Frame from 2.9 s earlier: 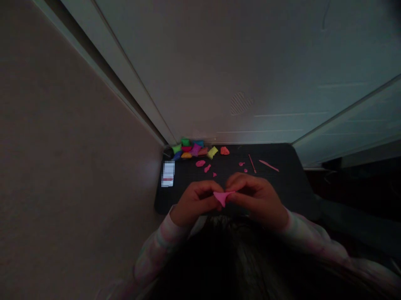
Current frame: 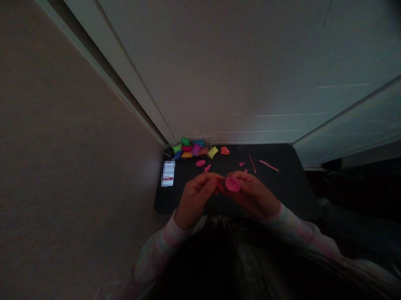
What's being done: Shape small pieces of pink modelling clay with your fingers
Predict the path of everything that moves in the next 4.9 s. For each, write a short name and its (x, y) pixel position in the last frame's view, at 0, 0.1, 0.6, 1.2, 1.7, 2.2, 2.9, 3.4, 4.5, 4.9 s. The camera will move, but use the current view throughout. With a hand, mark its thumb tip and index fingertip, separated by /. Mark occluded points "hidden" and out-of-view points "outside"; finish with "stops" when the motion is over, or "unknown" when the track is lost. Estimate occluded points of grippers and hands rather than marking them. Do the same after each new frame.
funnel-shaped pink clay piece: (232, 184) (232, 185) (221, 179) (223, 176) (222, 178) (220, 178) (219, 176) (220, 175) (226, 186) (227, 187)
left hand: (218, 179)/(225, 180) (224, 185)/(224, 179) (218, 180)/(214, 168) (220, 183)/(221, 182) (221, 184)/(221, 183) (221, 183)/(221, 183) (219, 182)/(222, 185) (220, 181)/(224, 183) (221, 187)/(224, 186) (224, 188)/(223, 187)
right hand: (235, 182)/(230, 183) (235, 183)/(229, 183) (229, 181)/(226, 172) (227, 182)/(224, 180) (226, 184)/(221, 180) (226, 185)/(219, 180) (225, 184)/(220, 180) (225, 183)/(223, 182) (226, 185)/(226, 183) (225, 187)/(226, 185)

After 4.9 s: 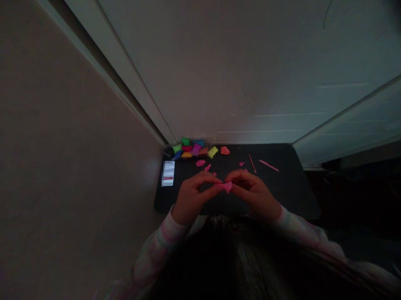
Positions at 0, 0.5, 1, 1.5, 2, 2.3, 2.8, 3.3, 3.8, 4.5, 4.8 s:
left hand: (224, 188)/(223, 187) (222, 189)/(223, 184) (222, 190)/(223, 185) (222, 191)/(222, 187) (222, 188)/(222, 177) (220, 184)/(223, 182) (221, 186)/(223, 182) (223, 188)/(226, 186) (224, 189)/(226, 185) (225, 190)/(226, 188) (221, 186)/(223, 179)

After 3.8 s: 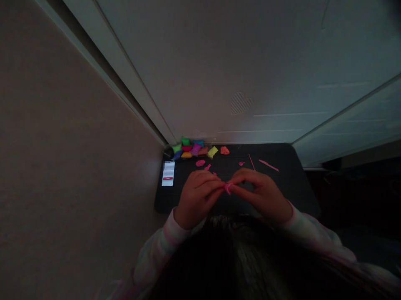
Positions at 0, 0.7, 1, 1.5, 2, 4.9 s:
funnel-shaped pink clay piece: (227, 188) (227, 188) (228, 184) (222, 177) (222, 179) (240, 168)
left hand: (224, 189)/(226, 185) (225, 190)/(226, 188) (221, 186)/(223, 179) (218, 185)/(220, 179) (213, 183)/(219, 180) (193, 173)/(192, 172)
right hand: (227, 189)/(227, 190) (230, 187)/(227, 190) (229, 184)/(227, 189) (229, 183)/(223, 181) (229, 187)/(223, 186) (232, 176)/(232, 173)

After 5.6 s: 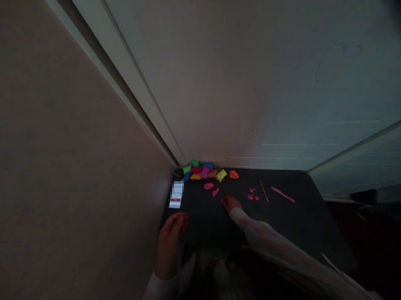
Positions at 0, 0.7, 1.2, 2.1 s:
small pink clay lump: (222, 201) hidden (242, 233) hidden
left hand: (184, 216)/(183, 215) (227, 219)/(230, 206) (237, 225)/(236, 220) (220, 195)/(237, 210)
right hand: (222, 201)/(223, 198) (227, 215)/(225, 213) (238, 223)/(233, 221) (228, 215)/(227, 213)

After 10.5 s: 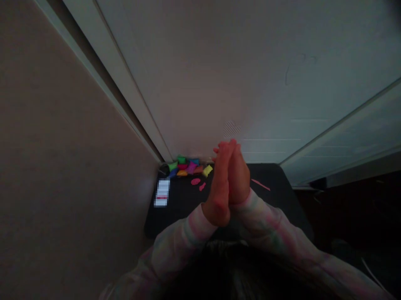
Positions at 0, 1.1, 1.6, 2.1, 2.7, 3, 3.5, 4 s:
small pink clay lump: hidden (219, 187) hidden hidden (211, 184) (211, 191) hidden hidden
right hand: (239, 147)/(222, 145) (240, 149)/(224, 154) (250, 148)/(227, 154) unknown

